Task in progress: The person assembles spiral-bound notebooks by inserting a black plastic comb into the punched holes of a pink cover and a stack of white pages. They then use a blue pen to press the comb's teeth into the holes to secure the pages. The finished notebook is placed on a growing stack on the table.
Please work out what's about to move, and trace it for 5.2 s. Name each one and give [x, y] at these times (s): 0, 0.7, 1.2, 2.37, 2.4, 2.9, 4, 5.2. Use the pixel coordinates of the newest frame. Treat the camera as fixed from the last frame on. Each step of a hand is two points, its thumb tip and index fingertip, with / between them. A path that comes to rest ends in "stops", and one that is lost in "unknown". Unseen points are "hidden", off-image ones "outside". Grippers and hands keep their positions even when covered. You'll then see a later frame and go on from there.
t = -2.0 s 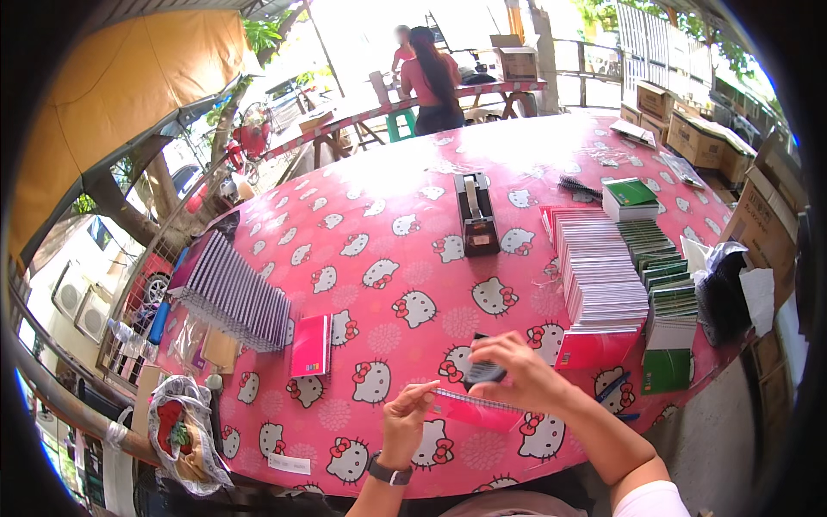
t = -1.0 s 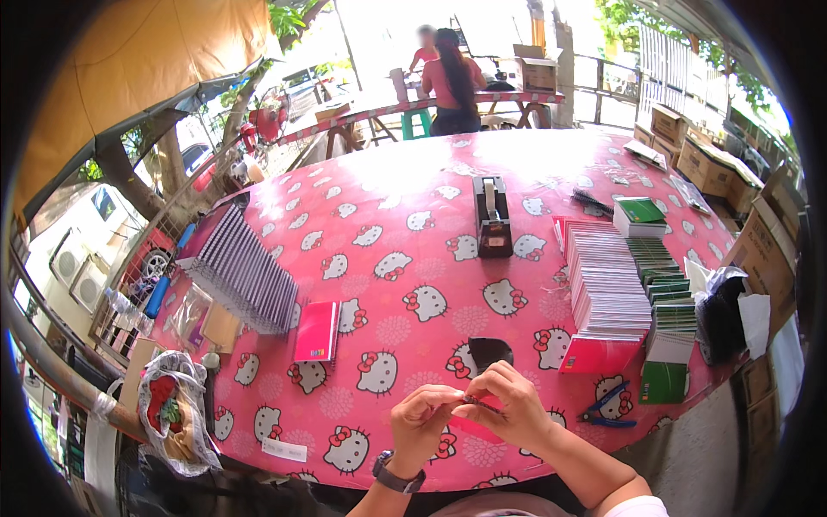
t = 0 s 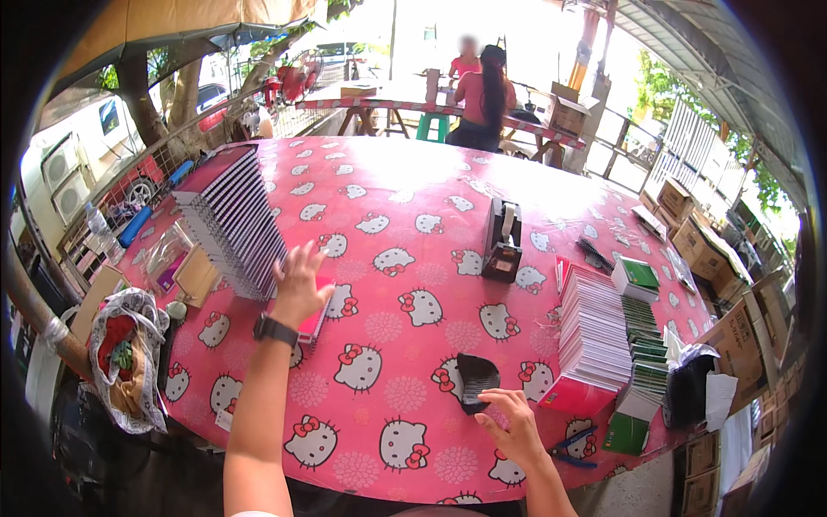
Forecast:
pink notebook: [578, 396] [570, 391] [470, 428] [456, 416] [455, 417] [444, 399] stops
bunch of black spiral coils: [594, 255] [594, 255] [594, 255] [594, 255] [594, 255] [594, 255] [594, 255] [586, 216]
left hand: [328, 285]/[320, 256] [323, 329]/[293, 291] [456, 437]/[467, 413] [439, 419]/[466, 407] [439, 420]/[466, 408] [430, 403]/[454, 394] [424, 408]/[448, 398] [442, 422]/[458, 405]
right hand: [480, 416]/[484, 398] [575, 391]/[586, 372] [483, 436]/[489, 422] [546, 427]/[553, 409] [545, 427]/[552, 410] [639, 399]/[645, 389] [669, 382]/[669, 377] [592, 232]/[599, 222]

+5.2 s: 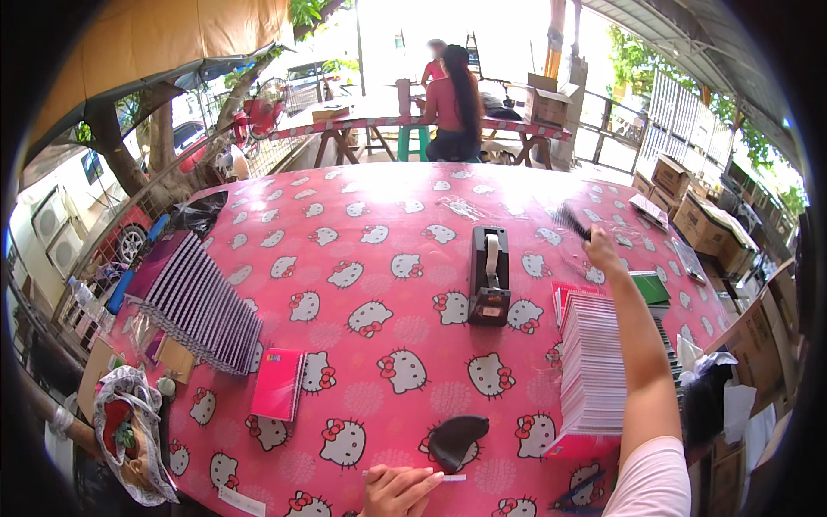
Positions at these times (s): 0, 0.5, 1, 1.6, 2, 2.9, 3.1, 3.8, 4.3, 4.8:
pink notebook: [424, 480] [423, 473] [426, 472] [444, 470] [443, 473] [441, 474] [441, 474] [425, 482] [424, 491] [423, 488]
black curved rubber pad: [457, 441] [457, 441] [457, 441] [457, 441] [457, 441] [457, 441] [457, 441] [457, 441] [446, 439] [478, 456]
bunch of black spiral coils: [575, 225] [466, 370] [482, 375] stops
black spiral coil: hidden hidden hidden [495, 461] [515, 467] [500, 469] [500, 472] [491, 486] [497, 495] [491, 498]
left hand: [428, 496]/[441, 482] [422, 479]/[442, 468] [421, 476]/[440, 467] [438, 468]/[458, 461] [453, 471]/[456, 462] [452, 473]/[453, 466] [450, 473]/[451, 466] [469, 491]/[474, 476] [475, 497]/[468, 484] [452, 502]/[455, 490]
right hand: [584, 242]/[590, 229] [487, 381]/[492, 366] [523, 381]/[513, 368] [490, 464]/[476, 447] [498, 472]/[497, 459] [490, 469]/[483, 463] [489, 477]/[481, 464] [481, 490]/[478, 459] [451, 436]/[444, 405] [474, 473]/[470, 446]

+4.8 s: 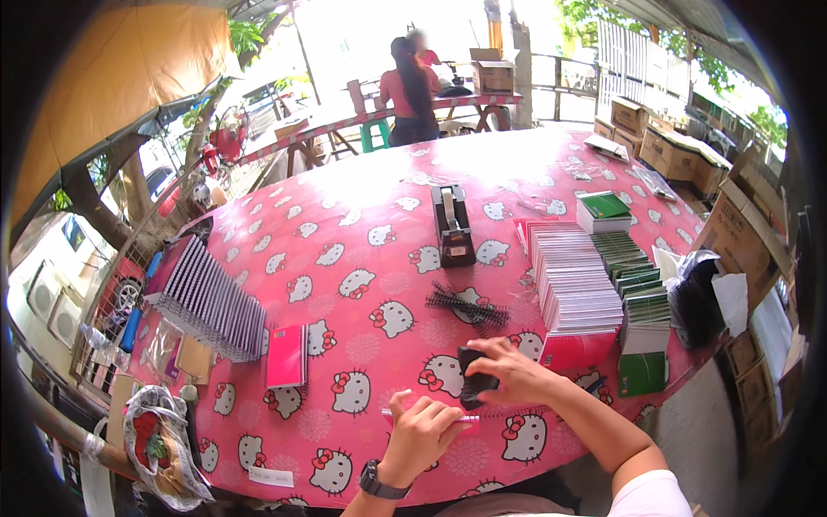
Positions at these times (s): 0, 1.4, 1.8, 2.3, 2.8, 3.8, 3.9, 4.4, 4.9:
pink notebook: [432, 417] [436, 425] [434, 427] [426, 438] [426, 436] [430, 441] [431, 439] [431, 441] [439, 439]
black curved rubber pad: [476, 376] [484, 416] [484, 406] [473, 426] [461, 438] [442, 431] [440, 424] [474, 397] [471, 393]
black spiral coil: [499, 417] [496, 433] [502, 427] [492, 444] [484, 446] [446, 441] [441, 441] [431, 431] [441, 427]
left hand: [463, 428]/[462, 413] [453, 433]/[442, 410] [454, 436]/[446, 427] [439, 443]/[432, 433] [441, 446]/[424, 409] [396, 435]/[389, 418] [396, 435]/[390, 418] [390, 436]/[382, 417] [399, 437]/[393, 419]
right hand: [479, 400]/[468, 371] [492, 428]/[468, 417] [489, 417]/[471, 403] [476, 436]/[460, 427] [471, 447]/[452, 436] [448, 436]/[429, 425] [440, 431]/[432, 419] [480, 414]/[485, 384] outside

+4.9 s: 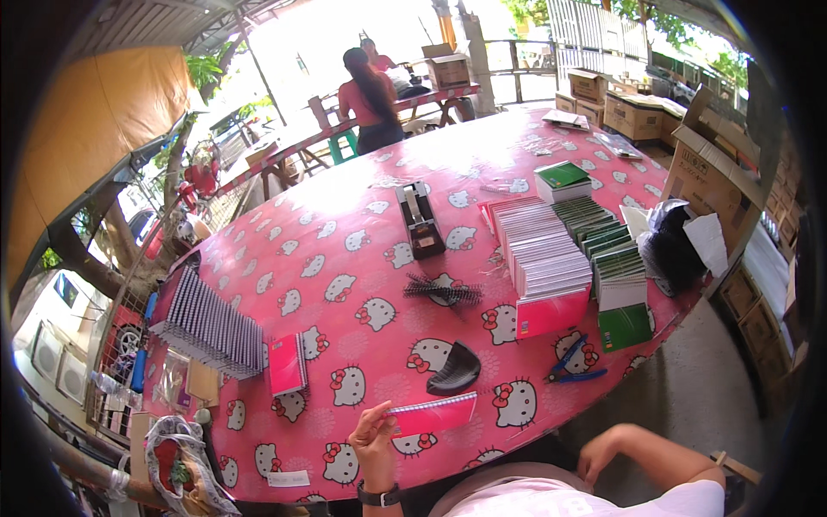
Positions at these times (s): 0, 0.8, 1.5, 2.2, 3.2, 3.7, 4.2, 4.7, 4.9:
pink notebook: [433, 416] [427, 412] [396, 419] [286, 363] [282, 355] stops
black spiral coil: [433, 405] [424, 407] [411, 397] [274, 367] hidden hidden hidden hidden hidden
left hand: [395, 420]/[386, 403] [422, 419]/[410, 405] [416, 400]/[409, 388] [287, 379]/[268, 376] [307, 381]/[277, 359] stops
right hand: [585, 491]/[587, 483] [419, 417]/[421, 401] [421, 417]/[413, 385] [498, 370]/[492, 356] [530, 327]/[526, 315] [580, 493]/[581, 491] [596, 487]/[588, 497] [591, 501]/[585, 507] [589, 489]/[585, 488]

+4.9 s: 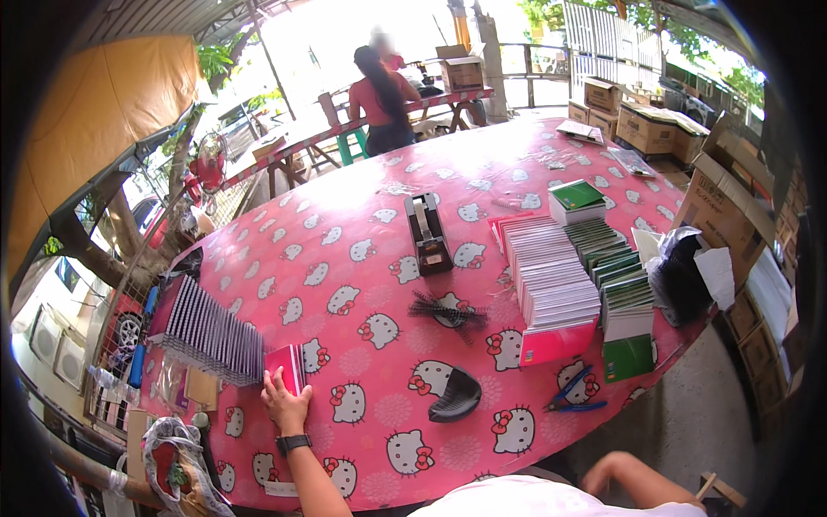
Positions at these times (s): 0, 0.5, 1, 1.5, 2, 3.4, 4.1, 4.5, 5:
pink notebook: [558, 343] [558, 343] [553, 343] [494, 380] [429, 417] [423, 410] [413, 398] [412, 407] [412, 405]
black spiral coil: hidden hidden hidden hidden hidden hidden [470, 338] [471, 386] [467, 389]
left hand: [306, 390]/[277, 367] [309, 390]/[280, 368] [310, 377]/[287, 364] [472, 393]/[456, 363] [410, 415]/[394, 392] [437, 414]/[436, 401] [424, 402]/[421, 392] [431, 406]/[421, 400] [432, 403]/[421, 398]
right hand: [579, 510]/[576, 507] [573, 509]/[571, 504] [556, 327]/[558, 314] [517, 377]/[521, 368] [467, 421]/[467, 409] [445, 316]/[446, 307] [462, 345]/[452, 326] [463, 392]/[455, 383] [462, 396]/[448, 388]

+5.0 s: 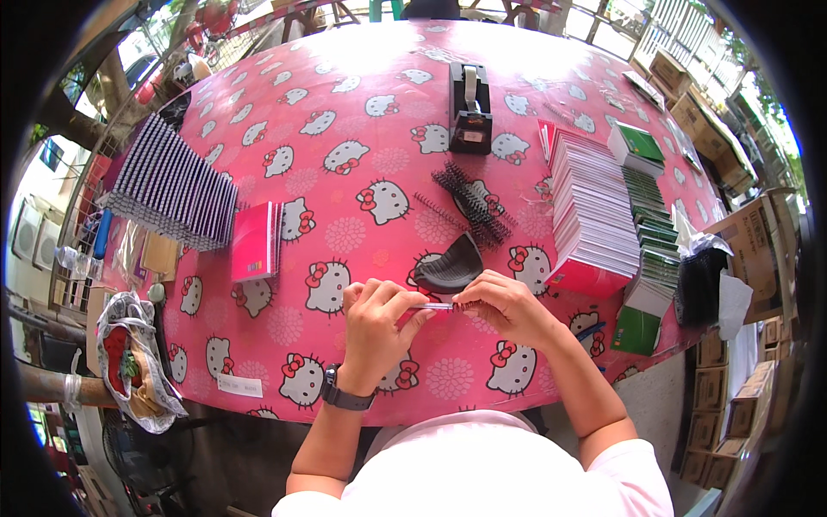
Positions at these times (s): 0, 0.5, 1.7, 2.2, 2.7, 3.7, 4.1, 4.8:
pink notebook: [407, 308] [396, 314] [402, 317] [416, 340] [418, 334] [404, 324] [418, 331] [419, 324]
black curved rubber pad: [450, 266] [450, 266] [447, 317] [498, 329] [491, 341] [464, 326] [446, 316] [423, 324]
black spiral coil: [479, 306] [476, 323] [482, 344] [496, 361] [483, 353] [442, 345] [422, 335] [436, 332]
left hand: [433, 312]/[421, 303] [450, 327]/[441, 312] [434, 337]/[419, 325] [444, 352]/[432, 340] [446, 349]/[438, 316] [398, 334]/[379, 291] [381, 321]/[377, 301] [381, 320]/[382, 296]
right hand: [469, 312]/[459, 298] [459, 310]/[458, 269] [463, 323]/[442, 316] [509, 346]/[474, 333] [481, 348]/[466, 326] [464, 346]/[443, 332] [441, 329]/[431, 307] [426, 331]/[417, 303]

